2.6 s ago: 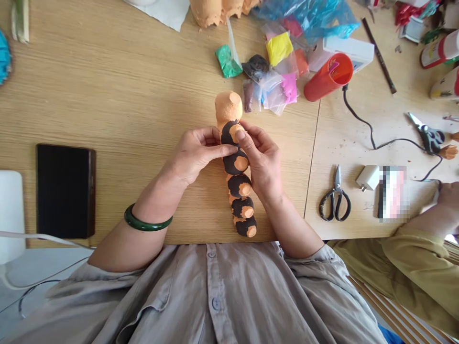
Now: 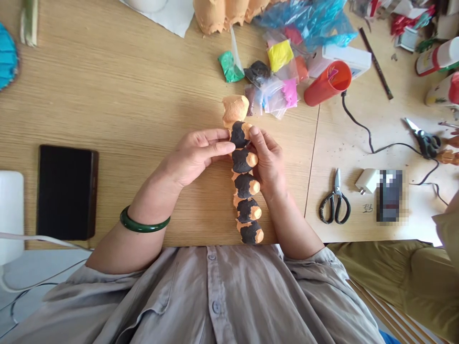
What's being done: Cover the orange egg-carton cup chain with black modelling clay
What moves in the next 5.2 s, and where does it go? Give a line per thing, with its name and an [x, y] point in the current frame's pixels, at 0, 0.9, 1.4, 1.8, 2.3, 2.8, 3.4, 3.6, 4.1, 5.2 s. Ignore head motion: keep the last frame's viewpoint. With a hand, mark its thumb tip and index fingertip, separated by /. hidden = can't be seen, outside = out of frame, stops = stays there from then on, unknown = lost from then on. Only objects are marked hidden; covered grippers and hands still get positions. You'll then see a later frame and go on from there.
orange egg-carton cup chain with black clay bands: [244, 173] [235, 175] [235, 176] [227, 176] [237, 170] [238, 178] [220, 181] [230, 179] [236, 182] [218, 174]
left hand: [244, 144]/[241, 144] [233, 119]/[232, 140] [230, 126]/[227, 140] [224, 114]/[228, 131] [224, 116]/[226, 119] [241, 143]/[238, 118] [236, 129]/[233, 123] [234, 130]/[235, 120] [236, 150]/[235, 119] [234, 144]/[238, 114]
right hand: [251, 121]/[241, 132] [247, 131]/[244, 122] [242, 134]/[242, 124] [246, 130]/[243, 117] [251, 126]/[247, 117] [250, 128]/[245, 117] [241, 134]/[234, 122] [243, 131]/[235, 119] [244, 132]/[233, 116] [240, 138]/[232, 118]

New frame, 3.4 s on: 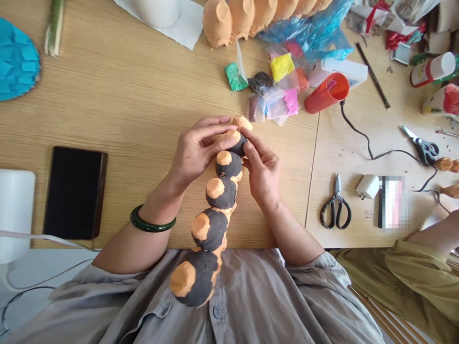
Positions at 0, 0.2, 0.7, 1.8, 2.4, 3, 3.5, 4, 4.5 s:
orange egg-carton cup chain with black clay bands: [224, 183] [233, 181] [239, 185] [221, 176] [217, 179] [226, 181] [219, 182] [227, 183] [217, 180]
left hand: [240, 134]/[237, 129] [238, 135]/[239, 126] [240, 154]/[239, 125] [238, 148]/[242, 121] [233, 150]/[235, 127] [237, 147]/[235, 127] [239, 140]/[236, 128] [241, 139]/[239, 129] [241, 129]/[235, 124]
right hand: [244, 138]/[237, 127] [247, 136]/[239, 124] [247, 138]/[236, 122] [244, 142]/[236, 124] [235, 143]/[229, 128] [229, 156]/[229, 126] [226, 153]/[230, 123] [232, 145]/[235, 121] [255, 131]/[244, 125]

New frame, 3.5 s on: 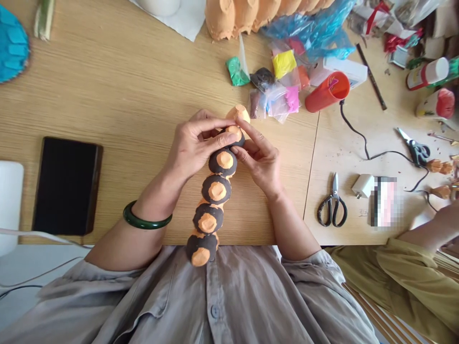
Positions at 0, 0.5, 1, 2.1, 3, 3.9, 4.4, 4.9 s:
orange egg-carton cup chain with black clay bands: [219, 178] [228, 178] [219, 176] [219, 185] [253, 182] [254, 182] [246, 184] [253, 196]
left hand: [241, 135]/[238, 123] [243, 134]/[242, 124] [243, 124]/[237, 119] [236, 154]/[233, 133] [242, 135]/[238, 115] [237, 115]/[236, 128] [237, 123]/[241, 132] [249, 144]/[244, 152]
right hand: [227, 148]/[231, 118] [234, 140]/[236, 116] [258, 126]/[246, 121] [237, 143]/[237, 154] [254, 135]/[253, 148] unknown

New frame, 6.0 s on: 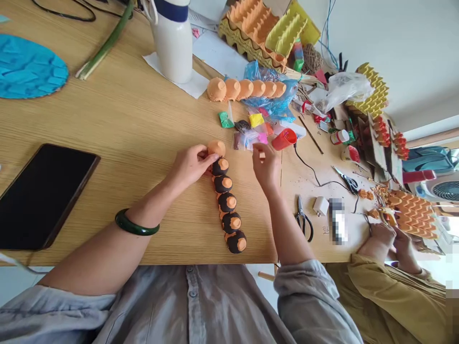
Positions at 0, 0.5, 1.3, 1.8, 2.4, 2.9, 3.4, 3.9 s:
small clear bag of black clay: [242, 125] [242, 125] [256, 120] [223, 157] [230, 162] [228, 166] [231, 164] [237, 164]
left hand: [221, 155]/[210, 162] [221, 159]/[218, 154] [218, 148]/[223, 132] [226, 165]/[238, 147] [227, 168]/[244, 158] [233, 168]/[228, 174] [226, 170]/[227, 180] [232, 171]/[240, 144]
right hand: [254, 150]/[248, 147] [259, 135]/[251, 125] [259, 132]/[257, 143] [251, 156]/[241, 165] [242, 162]/[237, 169] [236, 171]/[232, 173] [241, 171]/[233, 160] [246, 162]/[246, 163]

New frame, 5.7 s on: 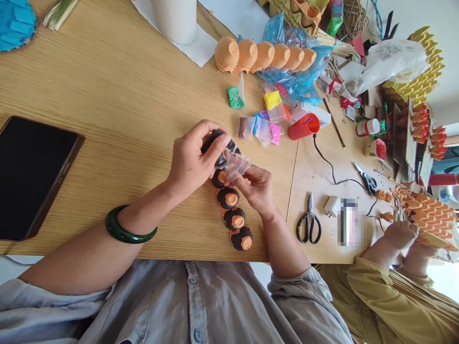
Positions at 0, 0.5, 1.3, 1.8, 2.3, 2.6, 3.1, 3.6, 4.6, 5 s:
small clear bag of black clay: [224, 154] [224, 155] [223, 154] [223, 153] [217, 146] [213, 140] [213, 140] [213, 139] [217, 143] [221, 147]
small pinch of black clay: hidden hidden hidden hidden [247, 158] [256, 150] [258, 148] [260, 152] hidden hidden
left hand: [232, 135]/[225, 139] [232, 136]/[226, 141] [232, 133]/[224, 140] [230, 132]/[222, 139] [227, 124]/[218, 133] [222, 117]/[210, 126] [219, 119]/[208, 125] [216, 117]/[209, 125] [222, 118]/[214, 129] [225, 127]/[220, 129]
right hand: [227, 172]/[218, 159] [224, 172]/[220, 163] [230, 172]/[226, 167] [234, 170]/[231, 166] [251, 162]/[244, 158] [265, 146]/[252, 153] [256, 149]/[255, 148] [262, 145]/[256, 154] [258, 146]/[252, 146] [242, 155]/[243, 177]

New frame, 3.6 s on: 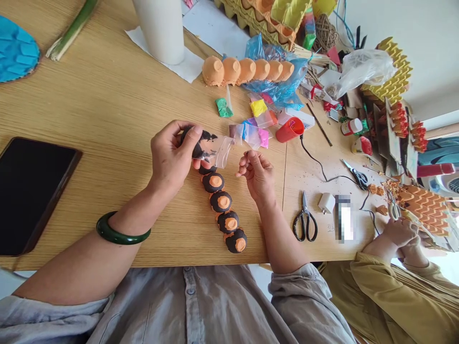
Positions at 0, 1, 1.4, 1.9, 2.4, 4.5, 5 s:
small clear bag of black clay: [204, 145] [207, 150] [211, 153] [212, 154] [217, 162] [245, 116] [245, 116]
left hand: [204, 126]/[199, 133] [210, 127]/[204, 137] [213, 134]/[210, 137] [216, 139]/[213, 138] [224, 152]/[222, 154] [214, 136]/[215, 133] unknown
right hand: [249, 148]/[245, 157] [246, 150]/[242, 150] [229, 158]/[235, 180] [227, 156]/[233, 172] [232, 156]/[234, 172] [272, 112]/[271, 124] [240, 148]/[239, 154]

